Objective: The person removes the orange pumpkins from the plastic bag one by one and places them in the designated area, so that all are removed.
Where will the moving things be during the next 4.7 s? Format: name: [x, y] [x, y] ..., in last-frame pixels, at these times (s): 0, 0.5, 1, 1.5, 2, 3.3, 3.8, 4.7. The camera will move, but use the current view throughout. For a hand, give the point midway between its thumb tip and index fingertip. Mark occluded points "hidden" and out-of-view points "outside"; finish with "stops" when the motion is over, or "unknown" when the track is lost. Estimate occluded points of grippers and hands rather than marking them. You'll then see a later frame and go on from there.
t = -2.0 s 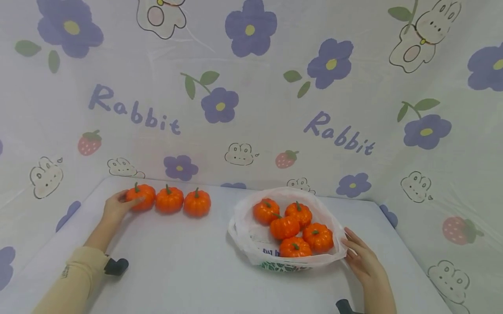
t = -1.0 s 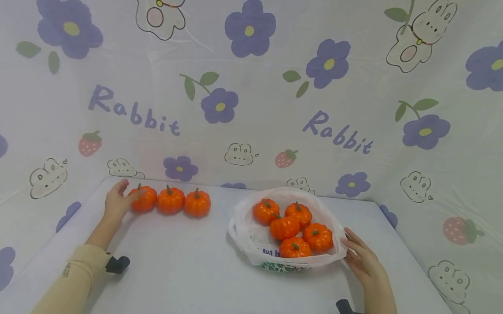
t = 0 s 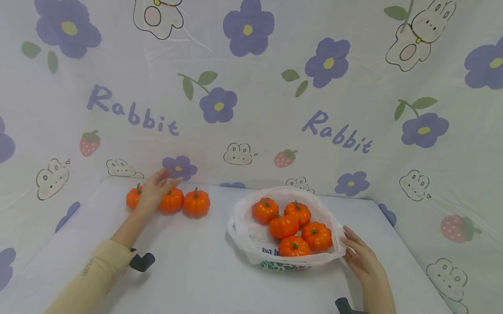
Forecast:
left hand: [185, 172] [213, 176] [239, 186] [258, 197] [272, 209] [279, 218] stops

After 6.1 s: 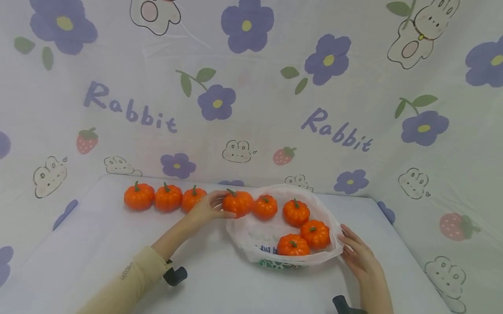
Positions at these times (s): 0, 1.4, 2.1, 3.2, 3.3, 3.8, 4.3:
small orange pumpkin: [237, 203] [168, 212] [137, 214] [125, 216] stops
left hand: [238, 199] [175, 206] [148, 208] [134, 204] [132, 202] [130, 192] [146, 183]

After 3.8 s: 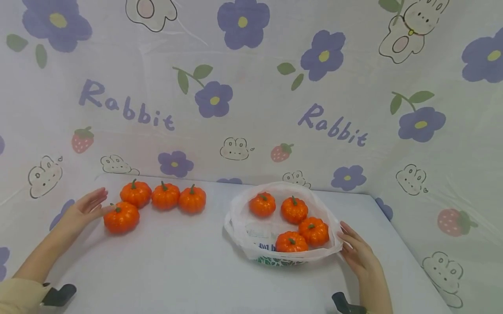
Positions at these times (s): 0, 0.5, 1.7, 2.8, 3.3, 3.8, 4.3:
left hand: [126, 193] [142, 183] [231, 192] [282, 214] [288, 225] [290, 232] [289, 233]

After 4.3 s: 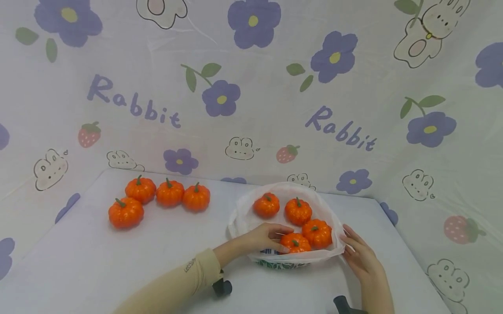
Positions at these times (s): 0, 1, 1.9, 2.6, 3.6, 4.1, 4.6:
small orange pumpkin: [296, 244] [280, 221] [241, 183] [230, 187] [227, 195] stops
left hand: [292, 233] [277, 207] [241, 178] [232, 181] [231, 187] [231, 186] [233, 181]

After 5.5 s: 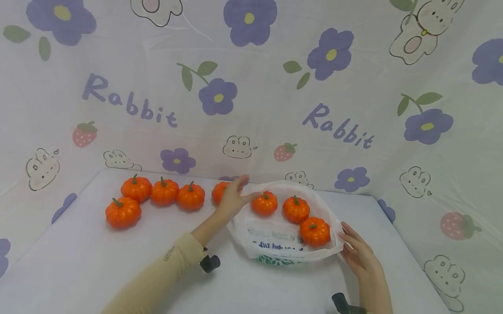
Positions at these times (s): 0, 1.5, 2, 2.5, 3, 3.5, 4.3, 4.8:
small orange pumpkin: [314, 231] [314, 231] [315, 232] [314, 231] [314, 231] [314, 231] [308, 231] [297, 223]
left hand: [258, 181] [307, 215] [310, 218] [311, 221] [309, 223] [307, 222] [301, 220] [290, 213]

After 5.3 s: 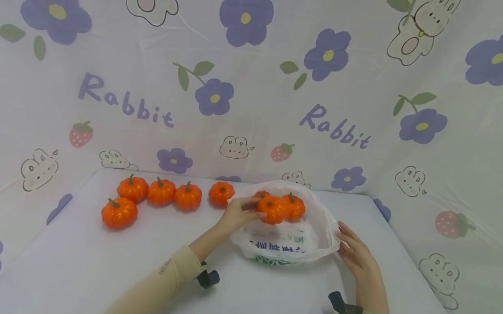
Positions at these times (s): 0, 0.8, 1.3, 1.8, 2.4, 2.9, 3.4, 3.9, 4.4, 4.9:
small orange pumpkin: [272, 209] [222, 202] [189, 205] [169, 210] [153, 211] [152, 214] stops
left hand: [267, 202] [220, 197] [190, 199] [173, 204] [159, 204] [158, 206] [160, 202] [160, 195] [167, 190] [192, 188]

